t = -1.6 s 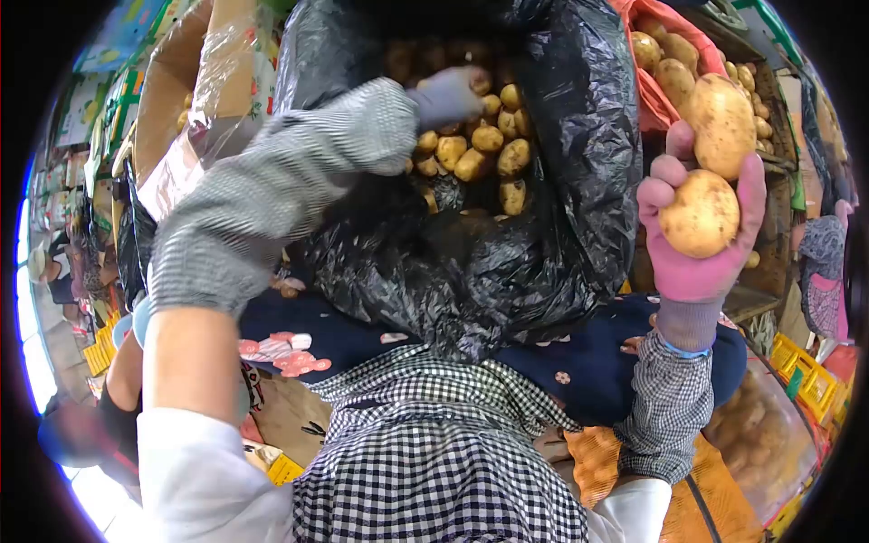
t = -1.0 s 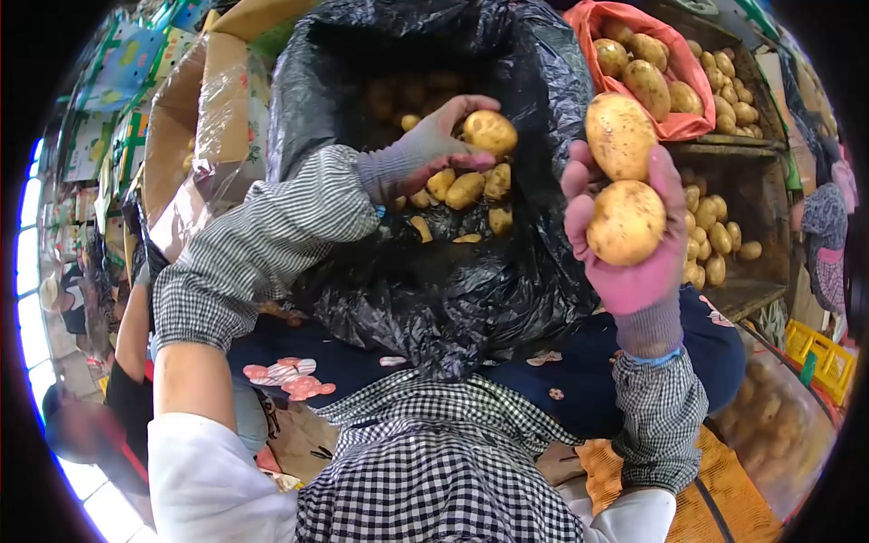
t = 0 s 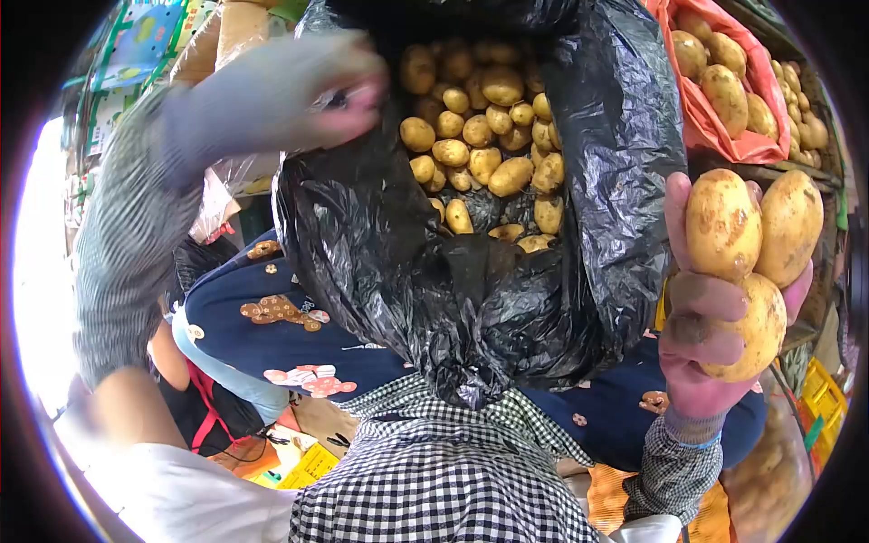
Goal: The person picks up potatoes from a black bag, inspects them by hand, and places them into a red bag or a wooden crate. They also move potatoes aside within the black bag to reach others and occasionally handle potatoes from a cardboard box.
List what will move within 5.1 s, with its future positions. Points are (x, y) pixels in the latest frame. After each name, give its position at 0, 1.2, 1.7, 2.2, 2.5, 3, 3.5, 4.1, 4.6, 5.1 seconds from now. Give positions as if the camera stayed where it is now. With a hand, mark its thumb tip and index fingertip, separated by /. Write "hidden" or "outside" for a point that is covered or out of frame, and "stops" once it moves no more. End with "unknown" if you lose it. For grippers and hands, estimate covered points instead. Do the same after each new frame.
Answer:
round speckled potato: (747, 326) (742, 329) (748, 364) (742, 373) (750, 352) (696, 307) (576, 398) hidden hidden hidden
large oblong potato: (789, 227) (782, 249) (798, 276) (795, 286) (802, 279) (759, 247) (659, 355) hidden hidden hidden
oval potato with brown scuffs: (722, 224) (724, 240) (734, 269) (734, 280) (748, 265) (697, 233) (572, 331) hidden hidden hidden
large oval potato: hidden hidden hidden hidden hidden (663, 279) (439, 319) (561, 398) (478, 488) (473, 391)
smooth pale potato: hidden hidden hidden hidden hidden (514, 244) (318, 301) (452, 391) (380, 438) (373, 349)
small oval potato: hidden hidden hidden hidden hidden (469, 345) (367, 378) (437, 412) (394, 470) (398, 412)
left hand: (354, 109)/(347, 99) (493, 107)/(492, 87) (472, 128)/(474, 107) (466, 148)/(469, 125) (474, 123)/(479, 115) (536, 361)/(595, 191) (254, 290)/(351, 233) (406, 385)/(543, 377) (318, 409)/(433, 435) (331, 335)/(422, 314)
right hand: (789, 247)/(729, 171) (795, 271)/(756, 204) (806, 296)/(770, 222) (811, 317)/(778, 241) (814, 313)/(786, 243) (783, 291)/(733, 220) (697, 402)/(620, 317) unknown

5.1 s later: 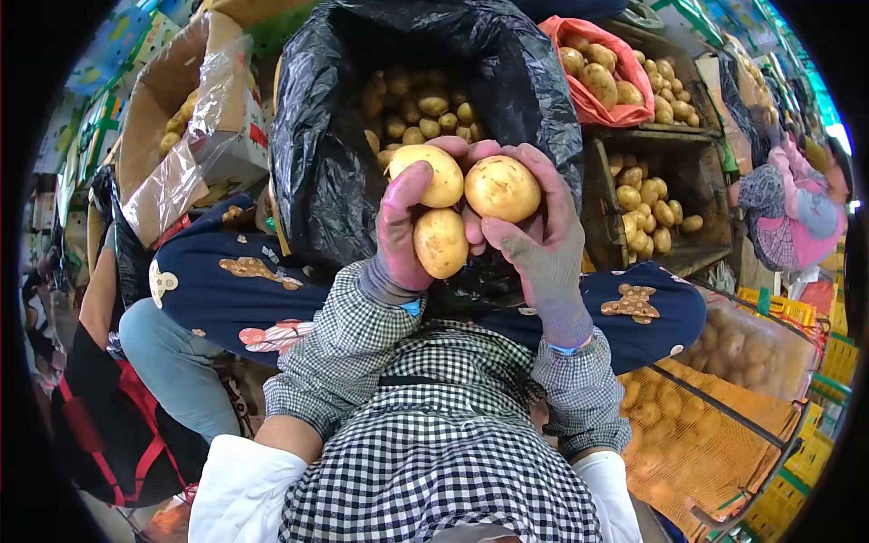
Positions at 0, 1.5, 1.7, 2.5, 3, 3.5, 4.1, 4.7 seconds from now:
smooth pale potato: (426, 175) (654, 146) (642, 148) hidden hidden hidden hidden hidden
small oval potato: (440, 243) (651, 182) (637, 184) hidden hidden hidden hidden hidden
long yellow potato: hidden hidden hidden (577, 149) (614, 207) hidden hidden hidden
left hand: (401, 159)/(462, 143) (393, 151)/(390, 141) (439, 117)/(432, 114) (569, 111)/(608, 150) (587, 151)/(632, 190) outside (447, 98)/(446, 87) (487, 60)/(501, 90)
right hand: (486, 229)/(519, 156) (680, 145)/(650, 140) (667, 144)/(636, 139) unknown

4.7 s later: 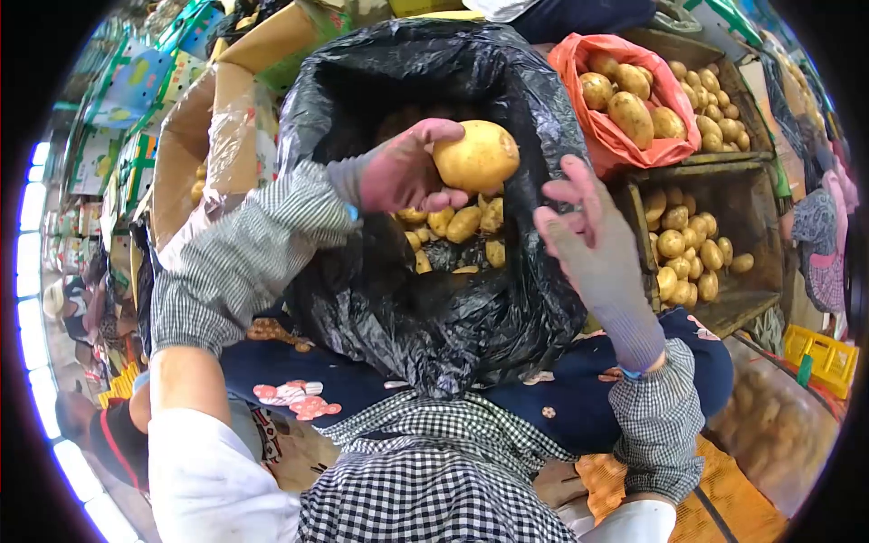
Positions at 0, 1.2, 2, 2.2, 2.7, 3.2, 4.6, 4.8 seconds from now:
large plump potato: (475, 156) (442, 249) (682, 131) (706, 122) (635, 112) (592, 196) hidden hidden
left hand: (459, 129)/(488, 158) (432, 297)/(439, 207) (441, 129)/(444, 117) (449, 150)/(452, 148) (560, 139)/(560, 122) (583, 239)/(574, 134) (497, 162)/(476, 155) (487, 172)/(474, 154)
right hand: (544, 217)/(564, 171) (451, 276)/(474, 202) (706, 137)/(684, 121) (725, 124)/(717, 111) (674, 113)/(654, 83) (583, 233)/(653, 134) (707, 85)/(694, 83) (647, 128)/(633, 117)

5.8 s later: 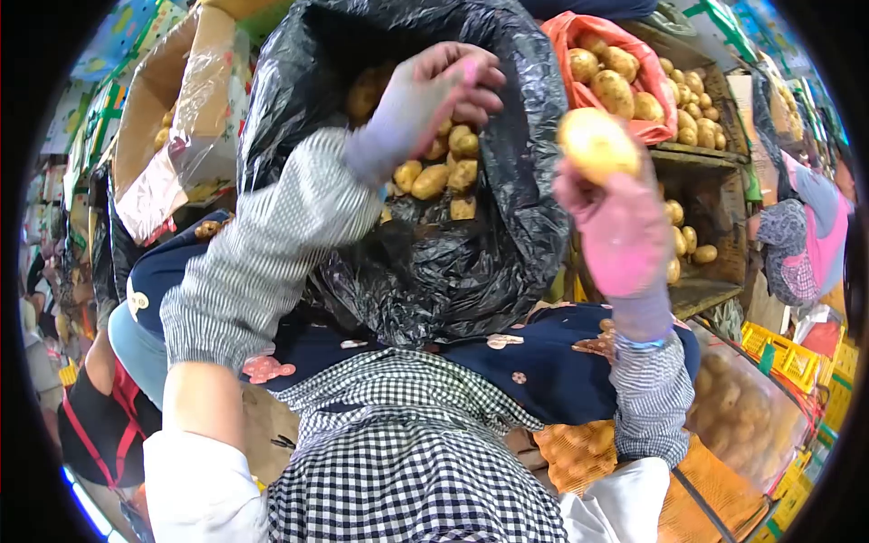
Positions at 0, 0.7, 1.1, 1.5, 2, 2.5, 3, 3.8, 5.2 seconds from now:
pale oval potato: (599, 145) (627, 214) (494, 255) hidden hidden hidden hidden hidden hidden
medium yellow potato: hidden (447, 160) (517, 170) hidden hidden hidden hidden hidden hidden
elongated golden potato: hidden hidden hidden hidden hidden hidden hidden (447, 104) (826, 300)
left hand: (486, 89)/(491, 74) (440, 183)/(441, 145) (466, 212)/(537, 121) (383, 158)/(419, 86) (370, 131)/(393, 62) (310, 134)/(320, 108) (391, 76)/(384, 57) (424, 125)/(443, 83) (384, 103)/(384, 95)
right hand: (610, 176)/(606, 122) (653, 166)/(621, 158) (496, 190)/(500, 148) unknown

